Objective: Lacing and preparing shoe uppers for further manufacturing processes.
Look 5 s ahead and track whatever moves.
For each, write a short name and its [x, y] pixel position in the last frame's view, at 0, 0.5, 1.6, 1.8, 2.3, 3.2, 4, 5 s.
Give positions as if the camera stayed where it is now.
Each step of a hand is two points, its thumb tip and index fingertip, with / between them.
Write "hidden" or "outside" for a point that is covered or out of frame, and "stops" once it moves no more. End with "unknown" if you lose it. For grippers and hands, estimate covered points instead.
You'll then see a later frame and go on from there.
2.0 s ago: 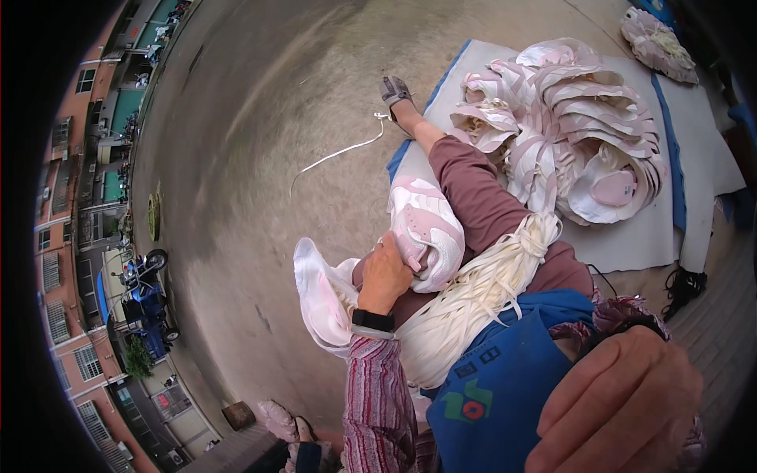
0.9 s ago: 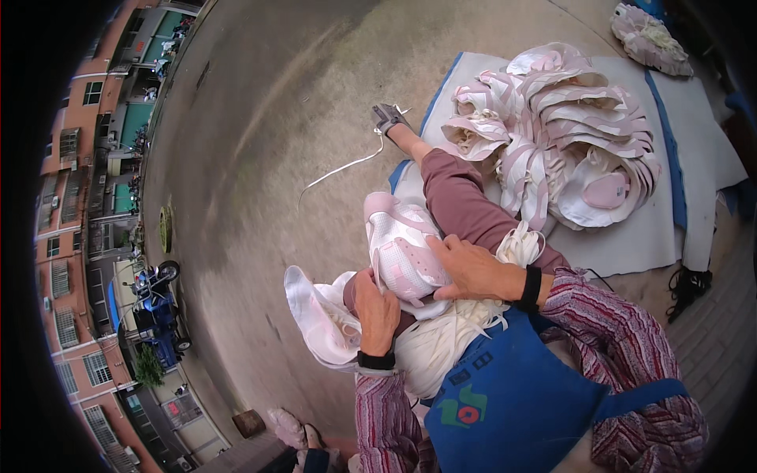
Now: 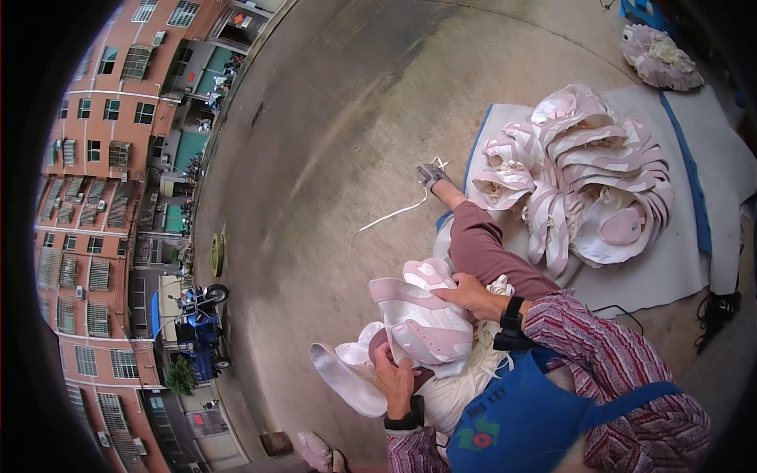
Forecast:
pink and white shoe upper: [423, 323] [449, 314] [448, 289] [452, 285] [454, 288] [452, 290] [443, 277] [444, 278]
left hand: [405, 356]/[395, 342] [421, 341]/[412, 332] [430, 315]/[421, 308] [446, 310]/[430, 299] [449, 314]/[433, 301] [424, 250]/[440, 263] [408, 242]/[415, 243] [465, 313]/[442, 284]
right hand: [434, 292]/[442, 285] [465, 296]/[458, 275] [472, 310]/[462, 277] [482, 299]/[470, 268] [481, 303]/[480, 272] [472, 311]/[457, 290] [472, 298]/[454, 281] [470, 294]/[455, 278]

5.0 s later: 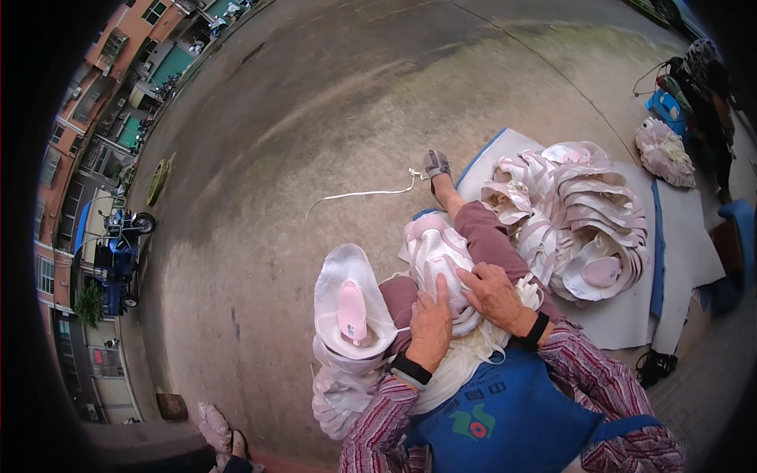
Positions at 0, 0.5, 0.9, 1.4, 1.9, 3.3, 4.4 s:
left hand: [449, 312]/[437, 276] [479, 372]/[483, 349] outside outside outside [451, 329]/[441, 293] [538, 336]/[543, 295]
right hand: [469, 292]/[462, 272] [479, 301]/[478, 279] [505, 346]/[497, 317] [535, 298]/[532, 276] [480, 289]/[478, 279] [517, 269]/[517, 263] [570, 295]/[567, 293]

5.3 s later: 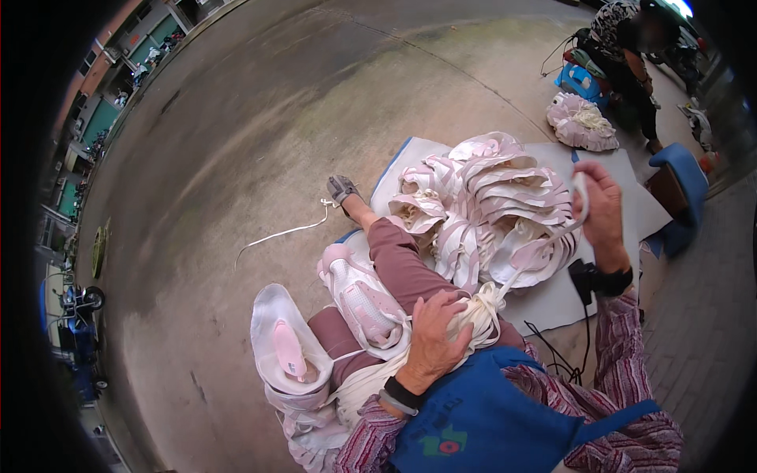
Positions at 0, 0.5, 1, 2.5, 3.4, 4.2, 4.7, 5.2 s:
flat white shoelace: [565, 231] [401, 296] [406, 315] [349, 296] [386, 306] [379, 317] [376, 320] [378, 323]
left hand: [468, 336]/[459, 293] [397, 326]/[417, 323] [292, 320]/[304, 322] [338, 322]/[349, 323] [366, 315]/[360, 316] [360, 304]/[348, 303] [360, 297]/[347, 291] [362, 299]/[350, 294]
right hand: [583, 178]/[577, 174] [412, 301]/[392, 285] [519, 261]/[525, 265] [365, 277]/[364, 270] [392, 271]/[380, 261] [376, 283]/[376, 280] stops

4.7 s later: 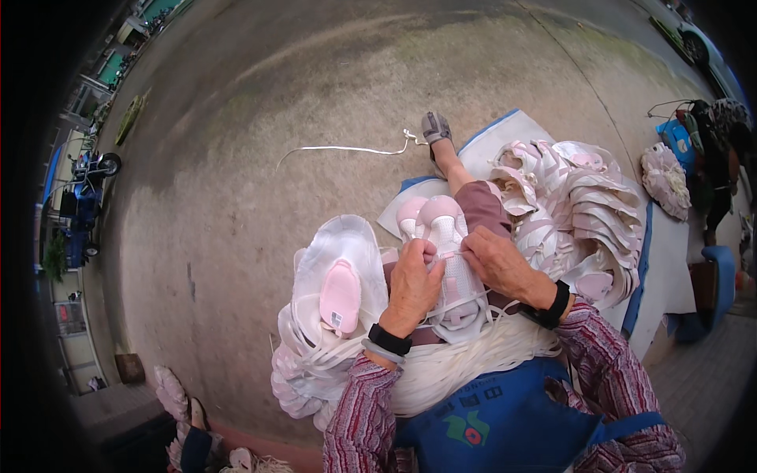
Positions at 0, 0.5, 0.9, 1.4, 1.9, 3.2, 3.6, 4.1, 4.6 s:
flat white shoelace: [452, 296] [453, 300] [453, 299] [453, 298] [450, 298] [447, 269] [446, 266] [446, 259] [429, 268]
left hand: [443, 262]/[429, 250] [442, 265]/[429, 253] [452, 272]/[433, 254] [449, 272]/[433, 257] [446, 271]/[432, 254] [445, 269]/[433, 255] [445, 267]/[434, 254] [443, 262]/[435, 254] [411, 286]/[411, 288]
right hand: [466, 257]/[468, 248] [468, 255]/[469, 250] [467, 251]/[470, 252] [464, 263]/[465, 255] [457, 267]/[448, 257] [460, 263]/[465, 255] [455, 256]/[458, 250] [457, 258]/[458, 251] [492, 433]/[472, 454]

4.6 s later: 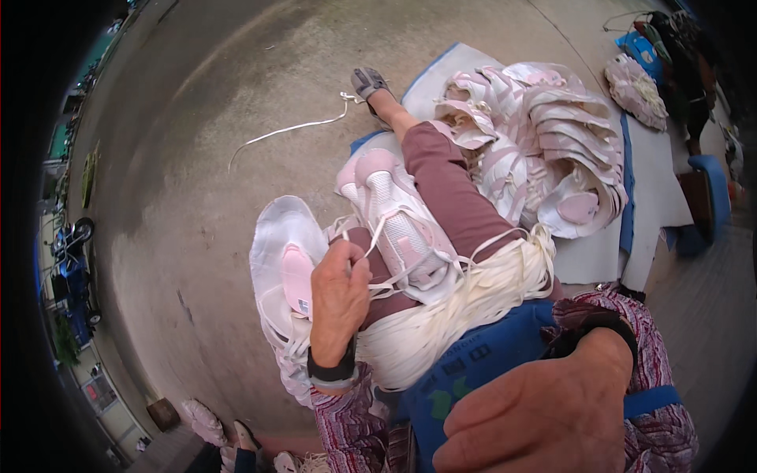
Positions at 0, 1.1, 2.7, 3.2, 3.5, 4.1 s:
flat white shoelace: [376, 236] [359, 294] [362, 292] [288, 350] [296, 348] [351, 277]
left hand: [363, 261]/[363, 263] [341, 370]/[343, 369] [404, 291]/[418, 284] outside/[200, 471] outside [341, 324]/[361, 317]
right hand: [453, 433]/[415, 471] [432, 294]/[397, 283] [397, 290]/[378, 284] [431, 237]/[423, 227] [431, 228]/[425, 221] outside

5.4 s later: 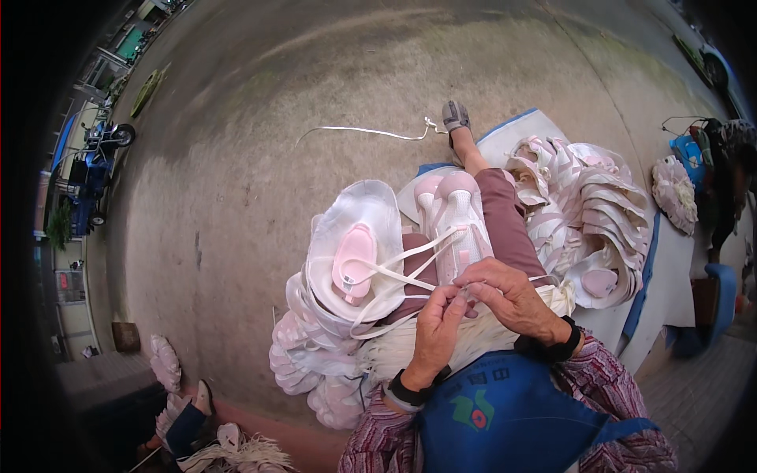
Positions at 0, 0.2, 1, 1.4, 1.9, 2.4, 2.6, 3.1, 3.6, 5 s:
flat white shoelace: [408, 274] [409, 272] [428, 242] [454, 234] [455, 234] [459, 233] [461, 232] [457, 232] stops
left hand: [461, 297]/[468, 292] [426, 301]/[430, 294] [413, 253]/[411, 232] [437, 235]/[435, 230] [442, 236]/[435, 240] [450, 232]/[438, 236] [444, 234]/[437, 237] [450, 232]/[437, 232] [453, 233]/[441, 240] [434, 255]/[435, 248]
right hand: [473, 287]/[461, 283] [563, 220]/[543, 215] [485, 231]/[477, 216] [484, 232]/[483, 238] [483, 233]/[488, 239] [482, 230]/[489, 237] [487, 220]/[494, 227] [477, 227]/[484, 226] [473, 243]/[482, 236] [498, 233]/[491, 221]

